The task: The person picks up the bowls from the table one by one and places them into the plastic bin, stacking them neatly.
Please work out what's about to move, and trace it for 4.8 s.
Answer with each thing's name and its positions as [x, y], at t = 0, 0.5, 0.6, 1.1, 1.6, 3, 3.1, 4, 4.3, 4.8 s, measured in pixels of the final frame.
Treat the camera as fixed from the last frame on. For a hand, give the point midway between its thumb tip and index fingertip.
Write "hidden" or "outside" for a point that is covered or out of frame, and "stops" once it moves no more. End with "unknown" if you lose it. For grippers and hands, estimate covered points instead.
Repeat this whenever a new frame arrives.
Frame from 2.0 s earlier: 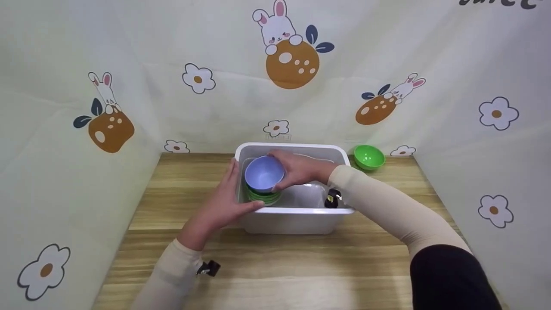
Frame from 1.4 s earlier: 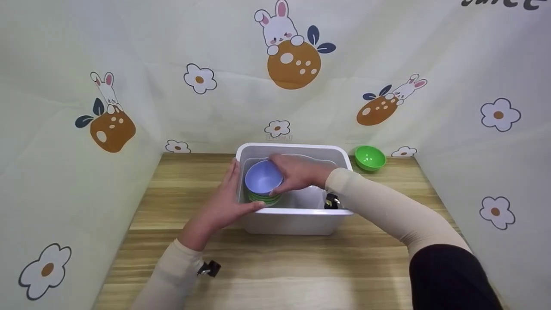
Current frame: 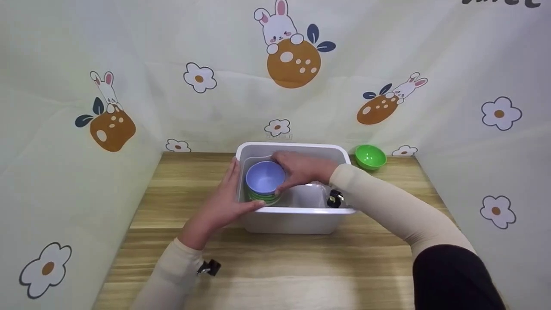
right hand: [269, 179] [286, 162] [292, 160] [339, 152] [363, 161] [373, 160] stops

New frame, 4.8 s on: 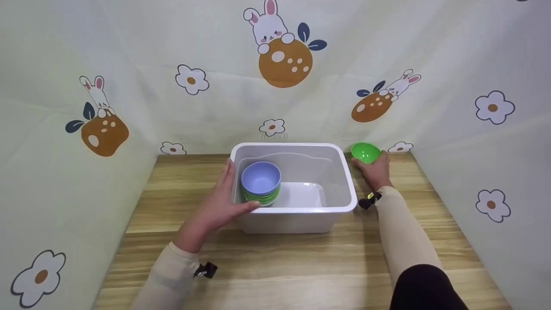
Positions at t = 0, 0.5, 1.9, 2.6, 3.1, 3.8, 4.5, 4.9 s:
green plastic bowl: [366, 153] [367, 156] [370, 152] [365, 145] [360, 142] [339, 142] [317, 146] [305, 149]
right hand: [365, 157] [366, 159] [369, 154] [365, 148] [360, 146] [338, 145] [316, 149] [306, 153]

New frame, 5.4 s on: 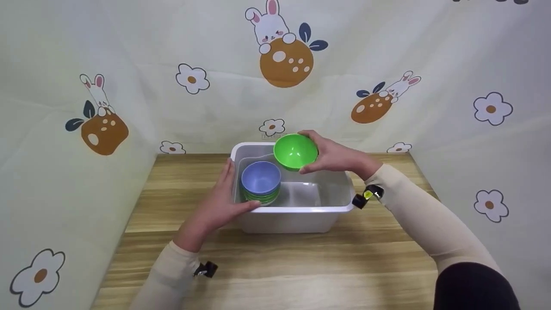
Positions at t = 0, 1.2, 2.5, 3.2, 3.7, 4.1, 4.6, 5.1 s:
green plastic bowl: [295, 152] [271, 156] [262, 169] [260, 173] stops
right hand: [294, 156] [270, 159] [262, 171] [259, 176] [259, 179] [259, 180] [259, 180] [279, 165]

